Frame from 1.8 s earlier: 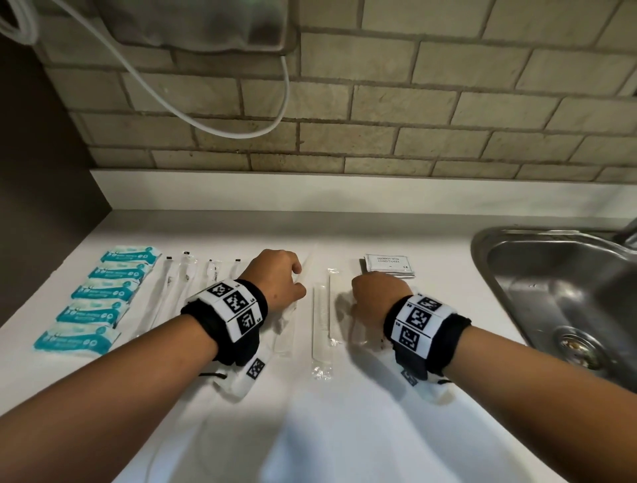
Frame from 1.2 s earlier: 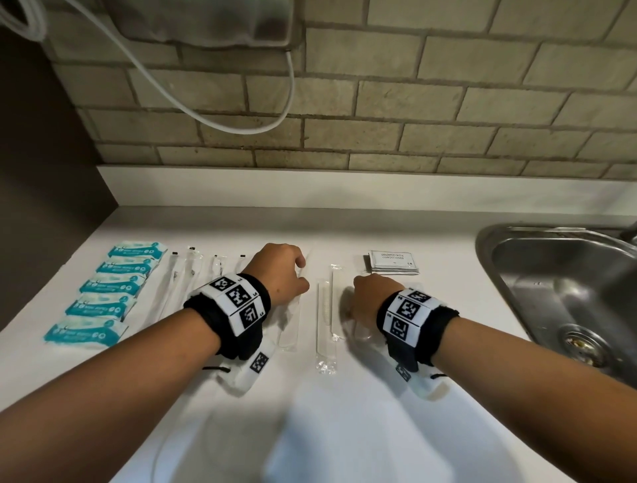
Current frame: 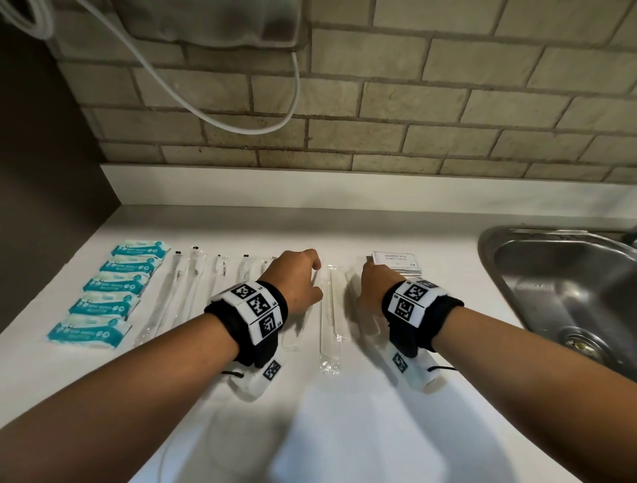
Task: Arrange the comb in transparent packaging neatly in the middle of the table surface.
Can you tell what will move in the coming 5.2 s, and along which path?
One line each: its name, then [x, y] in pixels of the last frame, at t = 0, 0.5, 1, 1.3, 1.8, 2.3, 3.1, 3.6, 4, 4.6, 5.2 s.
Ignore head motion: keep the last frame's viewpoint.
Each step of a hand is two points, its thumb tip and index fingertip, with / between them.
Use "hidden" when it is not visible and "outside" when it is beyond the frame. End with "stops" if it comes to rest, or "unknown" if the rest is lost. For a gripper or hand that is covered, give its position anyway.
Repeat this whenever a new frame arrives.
comb in clear wrapper: [296, 311] [294, 312] [293, 312] [295, 312] [298, 311] [301, 310] [286, 321] stops
comb in clear wrapper: [305, 309] [317, 319] [316, 311] [318, 310] [319, 310] [320, 307] [308, 316] stops
left hand: [317, 287]/[318, 266] [332, 306]/[325, 285] [306, 300]/[288, 295] [315, 304]/[296, 299] [292, 299]/[290, 289] [303, 328]/[300, 328] [295, 380]/[289, 342] [296, 380]/[286, 334] [297, 382]/[284, 335] [291, 385]/[280, 342] [291, 387]/[282, 340]
right hand: [363, 299]/[368, 281] [330, 332]/[322, 306] [321, 321]/[310, 298] [317, 333]/[308, 307] [320, 335]/[321, 319] [315, 346]/[314, 329] [312, 374]/[306, 330] [310, 373]/[304, 336] [311, 378]/[305, 335] [307, 377]/[305, 337] [305, 378]/[303, 334]

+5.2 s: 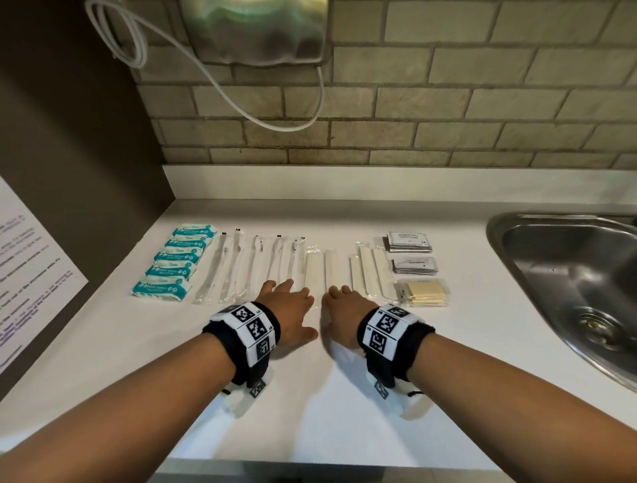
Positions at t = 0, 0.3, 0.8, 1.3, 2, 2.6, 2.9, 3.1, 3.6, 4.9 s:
left hand: [319, 329]/[311, 297] [319, 330]/[311, 297] [319, 328]/[311, 297] [330, 322]/[323, 292] [363, 320]/[355, 296] [358, 326]/[345, 297] [358, 327]/[346, 297] [359, 328]/[347, 299] [362, 328]/[360, 294] [376, 327]/[367, 292]
right hand: [330, 324]/[328, 293] [332, 325]/[330, 294] [331, 321]/[329, 294] [339, 312]/[341, 286] [355, 315]/[363, 289] [359, 316]/[364, 301] [355, 321]/[364, 307] [356, 322]/[365, 305] [369, 307]/[373, 288] [391, 299]/[387, 291]

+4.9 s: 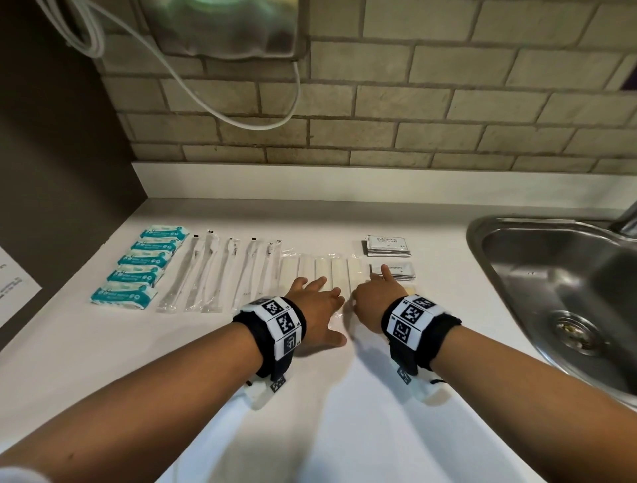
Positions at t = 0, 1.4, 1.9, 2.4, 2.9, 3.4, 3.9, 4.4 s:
comb in clear wrapper: [340, 281] [339, 280] [337, 276] hidden hidden hidden [307, 267] [307, 267]
comb in clear wrapper: [356, 277] [354, 271] [351, 268] [345, 268] [339, 268] stops
left hand: [348, 337]/[342, 299] [340, 312]/[337, 285] [327, 302]/[325, 275] [217, 273]/[224, 250] [224, 293]/[233, 263] [221, 282]/[230, 254] [203, 288]/[212, 259] [201, 291]/[214, 259]
right hand: [365, 307]/[363, 297] [341, 303]/[343, 289] [333, 299]/[338, 283] [242, 285]/[251, 255] [235, 293]/[245, 260] [229, 292]/[240, 256] [210, 299]/[223, 272] [209, 299]/[221, 272]

